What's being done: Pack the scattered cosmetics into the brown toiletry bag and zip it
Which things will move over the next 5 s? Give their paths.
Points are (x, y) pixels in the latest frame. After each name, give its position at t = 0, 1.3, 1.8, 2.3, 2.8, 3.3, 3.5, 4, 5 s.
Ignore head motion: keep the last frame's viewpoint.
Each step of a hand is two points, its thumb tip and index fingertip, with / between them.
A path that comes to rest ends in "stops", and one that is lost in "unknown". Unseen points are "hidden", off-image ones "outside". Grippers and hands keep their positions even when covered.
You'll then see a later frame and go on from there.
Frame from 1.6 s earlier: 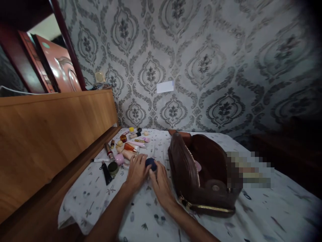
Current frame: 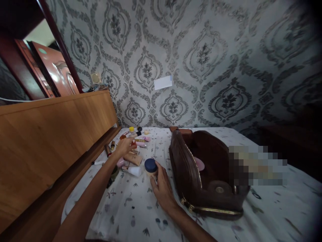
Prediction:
orange cosmetic bottle: (133, 152) (143, 153) (143, 153) (142, 153) (143, 153) (143, 148) (151, 144) (216, 154) hidden
left hand: (135, 146)/(135, 144) (138, 150)/(140, 149) (138, 149)/(139, 150) (138, 149)/(139, 150) (139, 150)/(138, 151) (140, 147)/(137, 147) (147, 141)/(143, 141) (211, 142)/(205, 143) (197, 168)/(197, 171)

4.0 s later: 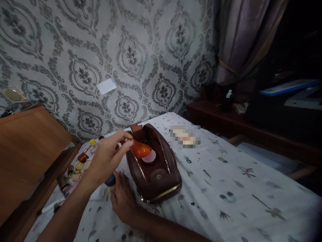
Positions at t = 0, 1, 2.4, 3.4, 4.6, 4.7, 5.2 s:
left hand: (131, 141)/(131, 142) (140, 164)/(143, 166) (142, 177)/(146, 174) (148, 149)/(150, 153) (85, 197)/(90, 193) (84, 198)/(89, 193) (81, 200)/(86, 195)
right hand: (114, 194)/(113, 173) (113, 194)/(113, 174) (113, 194)/(113, 173) (112, 193)/(112, 173) (112, 188)/(112, 172) stops

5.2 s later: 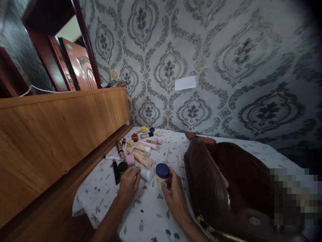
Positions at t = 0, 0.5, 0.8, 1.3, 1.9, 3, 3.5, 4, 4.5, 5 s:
round pink jar: (130, 160) (130, 160) (130, 160) (130, 160) (130, 160) (130, 160) (130, 160) (130, 160) (132, 156) (152, 172)
left hand: (139, 172)/(142, 171) (139, 174)/(143, 172) (140, 174)/(143, 173) (143, 175)/(144, 173) (140, 168)/(143, 167) (138, 142)/(136, 142) unknown

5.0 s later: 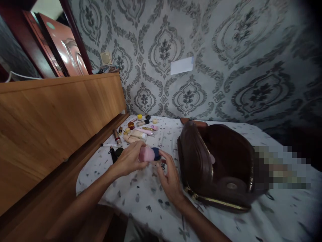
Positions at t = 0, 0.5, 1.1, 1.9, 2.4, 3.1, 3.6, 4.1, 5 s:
round pink jar: (146, 154) (152, 164) (192, 170) (217, 152) hidden hidden hidden hidden hidden
left hand: (147, 162)/(147, 148) (157, 173)/(153, 154) (173, 181)/(168, 155) (156, 171)/(158, 165) (159, 174)/(159, 169) (156, 177)/(158, 172) (157, 176)/(158, 171) (156, 177)/(158, 171) (158, 175)/(159, 171)
right hand: (159, 164)/(158, 151) (151, 173)/(154, 155) (186, 179)/(190, 157) (223, 160)/(215, 152) (222, 184)/(208, 169) (222, 177)/(209, 160) (220, 178)/(208, 161) unknown

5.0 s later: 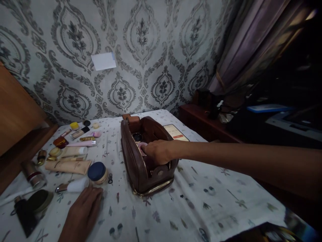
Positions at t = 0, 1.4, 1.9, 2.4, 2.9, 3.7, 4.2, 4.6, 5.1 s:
left hand: (100, 200)/(102, 191) (101, 198)/(103, 191) (101, 198)/(104, 191) (100, 196)/(104, 191) (97, 194)/(102, 193) (93, 196)/(96, 198) (93, 196)/(96, 199) (80, 191)/(86, 190) (52, 145)/(52, 143)
right hand: (159, 167)/(145, 153) (154, 179)/(144, 179) unknown

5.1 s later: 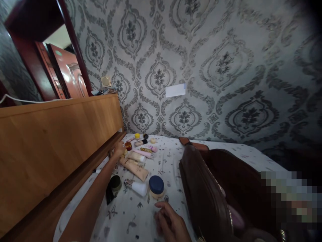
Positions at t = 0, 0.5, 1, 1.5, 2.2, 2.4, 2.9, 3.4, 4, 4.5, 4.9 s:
amber jar with gold lid: (128, 146) (128, 145) (128, 145) (130, 145) (152, 166) (154, 169) stops
left hand: (125, 146)/(125, 145) (131, 147)/(128, 144) (130, 147)/(128, 144) (132, 143)/(130, 143) (153, 168)/(155, 160) (154, 173)/(157, 164) (164, 192)/(161, 177) (160, 182)/(160, 178) (155, 184)/(157, 180) stops
right hand: (159, 210)/(154, 209) (159, 206)/(156, 202) (158, 207)/(155, 197) (160, 207)/(155, 196) (160, 209)/(156, 197) (160, 209)/(156, 197) (163, 206)/(163, 196) (169, 203)/(164, 185) (165, 206)/(160, 187) stops

